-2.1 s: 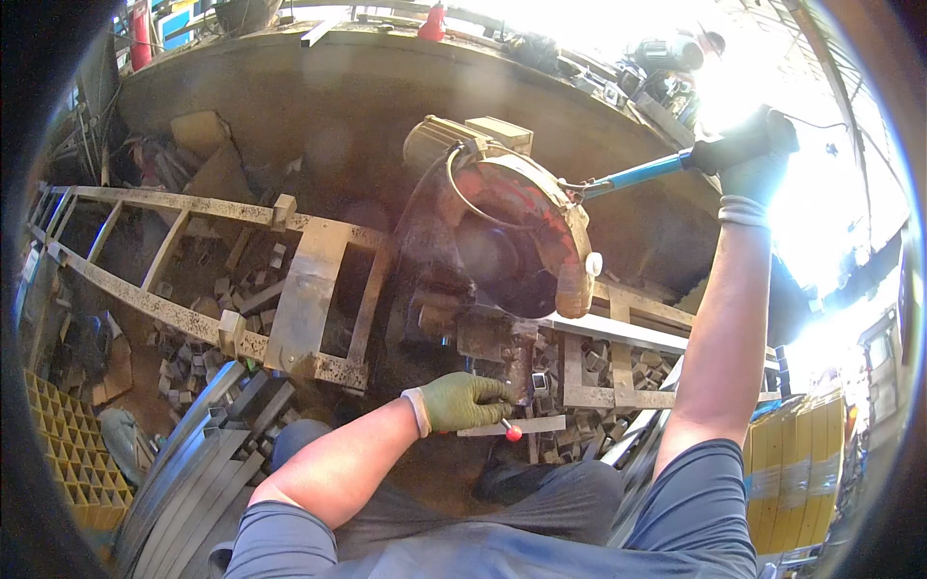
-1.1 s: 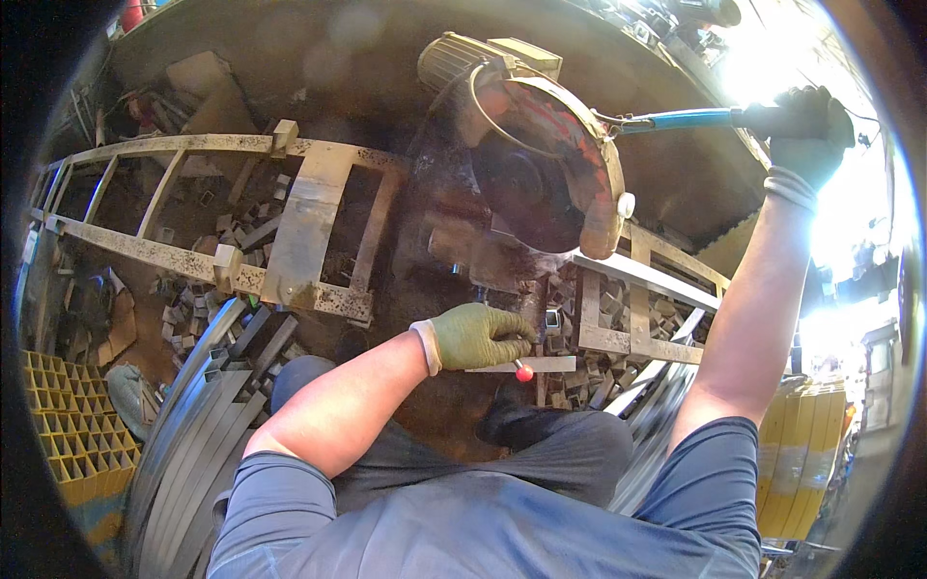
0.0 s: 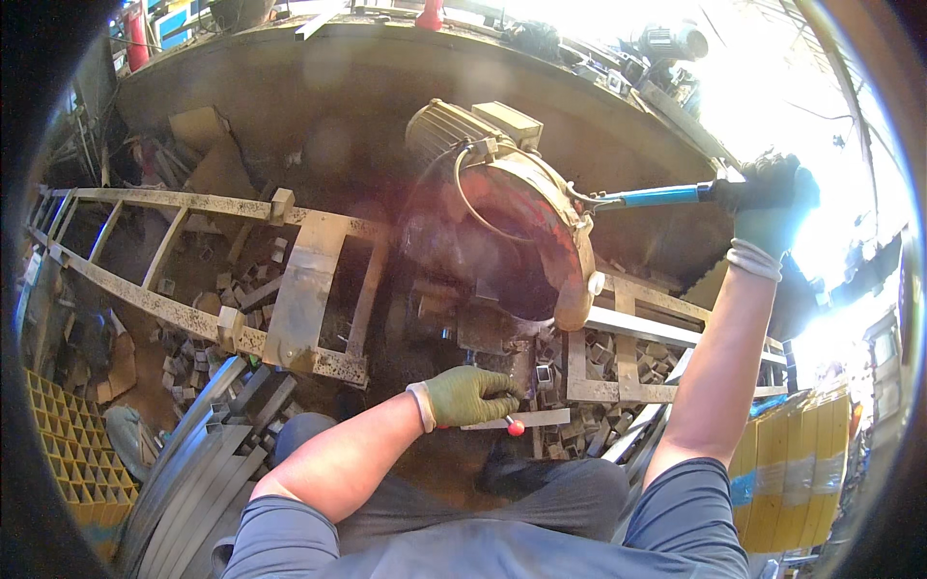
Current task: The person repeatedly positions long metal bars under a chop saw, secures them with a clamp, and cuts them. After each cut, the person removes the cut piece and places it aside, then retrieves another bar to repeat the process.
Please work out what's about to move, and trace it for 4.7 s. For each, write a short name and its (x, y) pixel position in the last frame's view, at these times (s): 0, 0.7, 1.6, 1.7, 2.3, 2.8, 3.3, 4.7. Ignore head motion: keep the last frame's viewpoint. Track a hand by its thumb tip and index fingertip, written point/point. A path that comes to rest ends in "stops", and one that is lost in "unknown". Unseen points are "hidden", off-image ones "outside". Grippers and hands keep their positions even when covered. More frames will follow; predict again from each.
chop saw head with blue lever: (514, 214) (510, 220) (513, 224) (511, 224) (513, 224) (515, 225) (519, 226) (501, 174)
right hand: (795, 159)/(783, 177) (805, 204)/(788, 191) (809, 219)/(791, 205) (808, 219)/(792, 206) (806, 216)/(792, 213) (808, 225)/(793, 219) (801, 257)/(788, 254) outside

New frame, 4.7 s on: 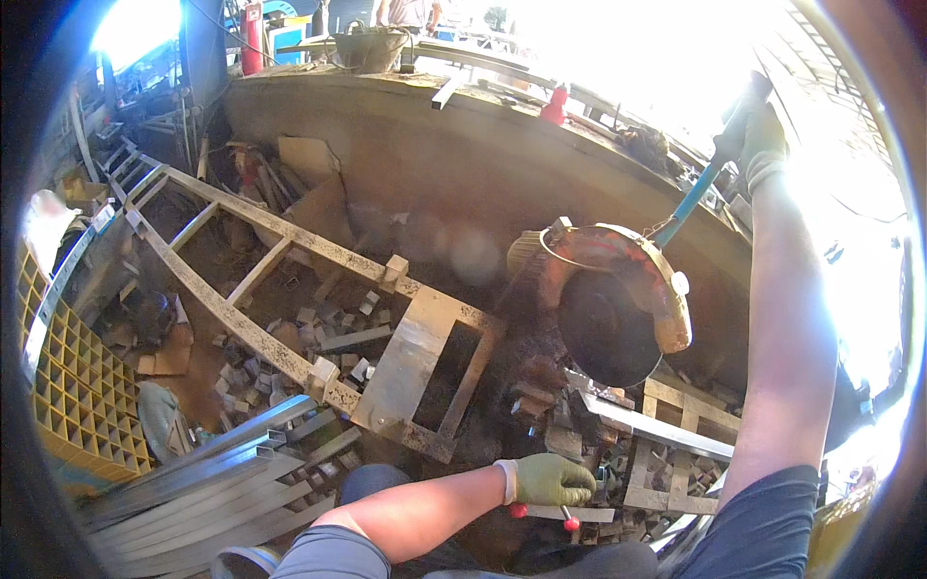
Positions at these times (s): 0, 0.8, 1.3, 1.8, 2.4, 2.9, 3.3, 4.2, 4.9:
three-spoke clamp handle with red knobs: (555, 499) (555, 502) (576, 497) (583, 502) (564, 487) (541, 469) (533, 477) (546, 487) (546, 487)
long square metal bar: (666, 431) (666, 431) (666, 431) (666, 431) (666, 431) (666, 431) (666, 431) (666, 431) (712, 442)
small metal offcut: hidden hidden (564, 404) (663, 472) hidden hidden hidden hidden hidden
left hand: (586, 498)/(590, 491) (585, 507)/(590, 498) (569, 508)/(575, 499) (567, 505)/(572, 497) (551, 498)/(542, 481) (523, 481)/(508, 477) (487, 502)/(474, 485) (543, 556)/(525, 544) (618, 421)/(621, 397)
right hand: (734, 90)/(732, 107) (633, 410)/(636, 390) (558, 415)/(566, 397) (655, 458)/(659, 451) (609, 514)/(615, 501) (552, 495)/(550, 493) (521, 534)/(536, 501) (649, 456)/(642, 448) (664, 438)/(653, 427)

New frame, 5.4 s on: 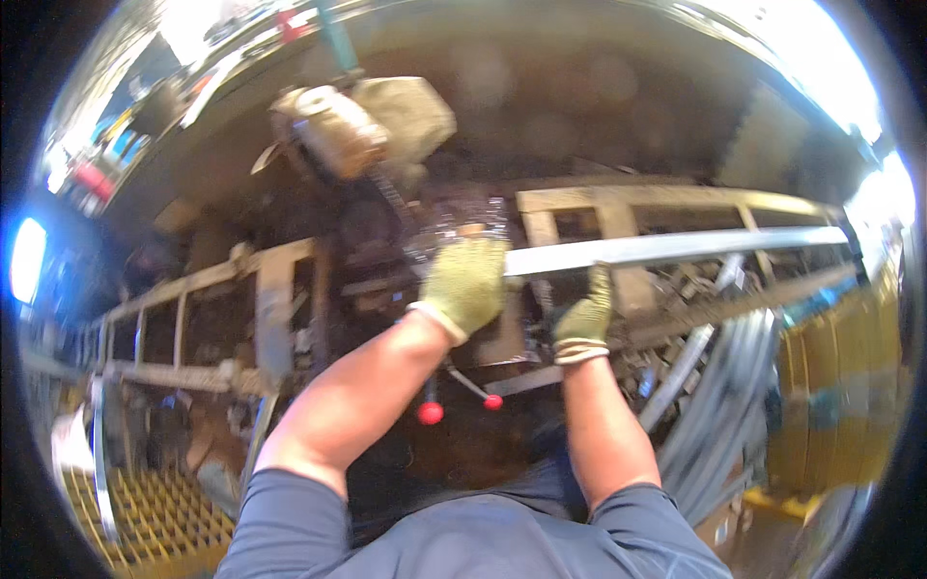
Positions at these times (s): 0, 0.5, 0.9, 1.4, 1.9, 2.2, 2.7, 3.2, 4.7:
long square metal bar: (652, 248) (680, 258) (634, 281) (592, 272) (484, 253) (464, 251) (394, 272) (373, 276) (324, 283)
left hand: (504, 282)/(497, 245) (499, 280)/(492, 282) (497, 318)/(505, 284) (377, 338)/(382, 290) (274, 313)/(276, 279) (250, 303)/(260, 276) (322, 304)/(322, 272) (220, 318)/(222, 287) (279, 303)/(293, 278)
right hand: (597, 261)/(573, 254) (613, 261)/(589, 251) (611, 269)/(580, 271) (581, 270)/(544, 265) (577, 261)/(596, 230) (614, 254)/(620, 216) (525, 262)/(519, 235) (626, 243)/(627, 219) (582, 247)/(581, 226)

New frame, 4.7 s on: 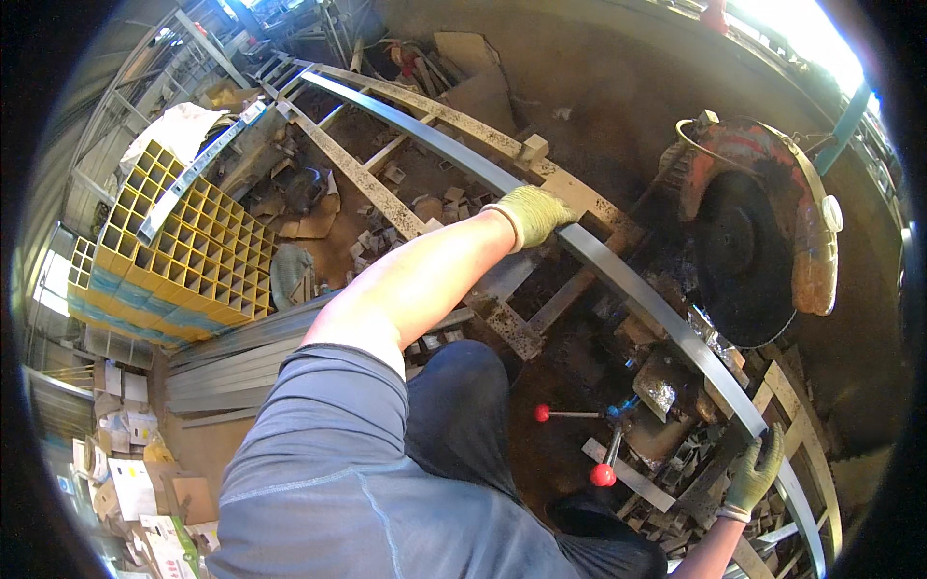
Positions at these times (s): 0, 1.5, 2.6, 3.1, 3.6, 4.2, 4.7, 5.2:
long square metal bar: (594, 253) (667, 325) (595, 233) (661, 298) stops
left hand: (542, 225)/(572, 218) (609, 283)/(634, 264) (622, 286)/(643, 278) (615, 281)/(639, 263) (578, 404)/(573, 383) (576, 406)/(564, 400) (606, 395)/(598, 376) (646, 271)/(647, 253)
right hand: (759, 441)/(773, 427) (710, 442)/(732, 424) (562, 440)/(557, 430) (620, 453)/(631, 447) (614, 446)/(617, 443) (615, 447)/(616, 441) (628, 455)/(628, 448) (837, 403)/(835, 391)

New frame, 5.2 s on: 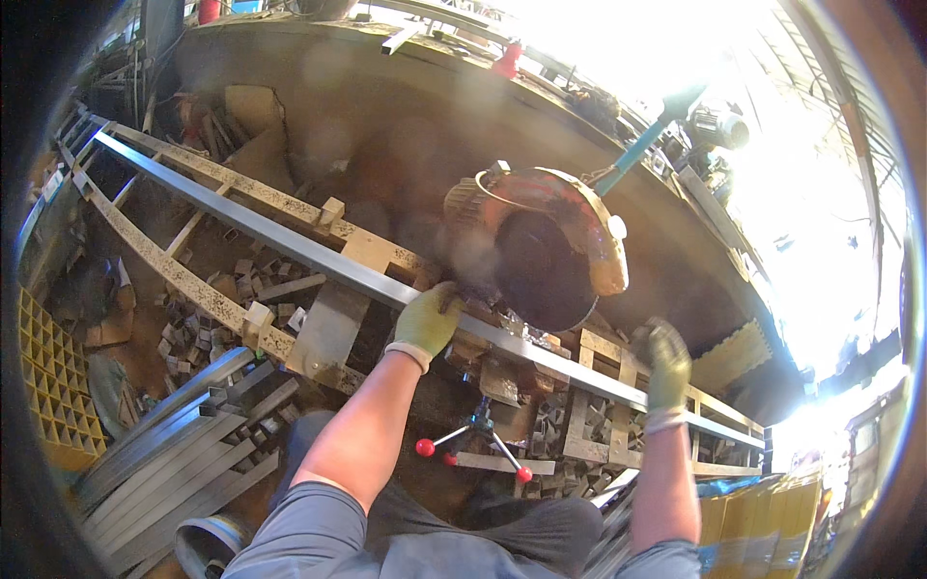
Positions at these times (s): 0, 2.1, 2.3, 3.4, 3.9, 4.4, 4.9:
chop saw head with blue lever: (550, 239) hidden hidden (559, 276) stops

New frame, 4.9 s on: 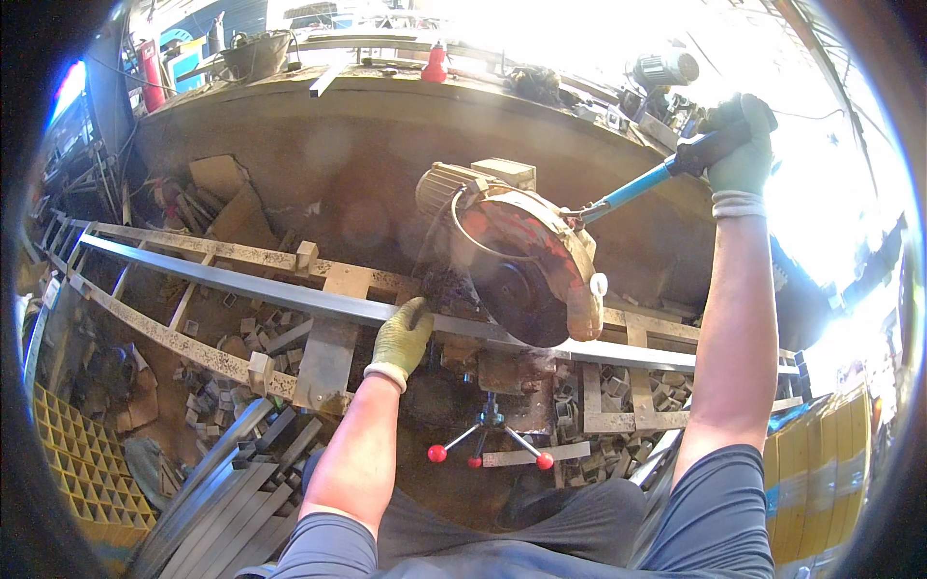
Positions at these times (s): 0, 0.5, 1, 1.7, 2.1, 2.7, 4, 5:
chop saw head with blue lever: (519, 250) (517, 249) (519, 251) (518, 250) (521, 251) (524, 254) (561, 265) (561, 272)
left hand: (428, 317)/(420, 304) (426, 316)/(418, 302) (426, 314)/(419, 302) (426, 313)/(419, 302) (426, 312)/(419, 300) (415, 314)/(411, 301) (408, 307)/(405, 296) (410, 306)/(403, 294)
right hand: (746, 98)/(732, 95) (749, 104)/(735, 102) (748, 112)/(735, 108) (756, 121)/(741, 117) (759, 129)/(747, 130) (763, 145)/(742, 146) (781, 175)/(769, 174) (791, 218)/(772, 202)

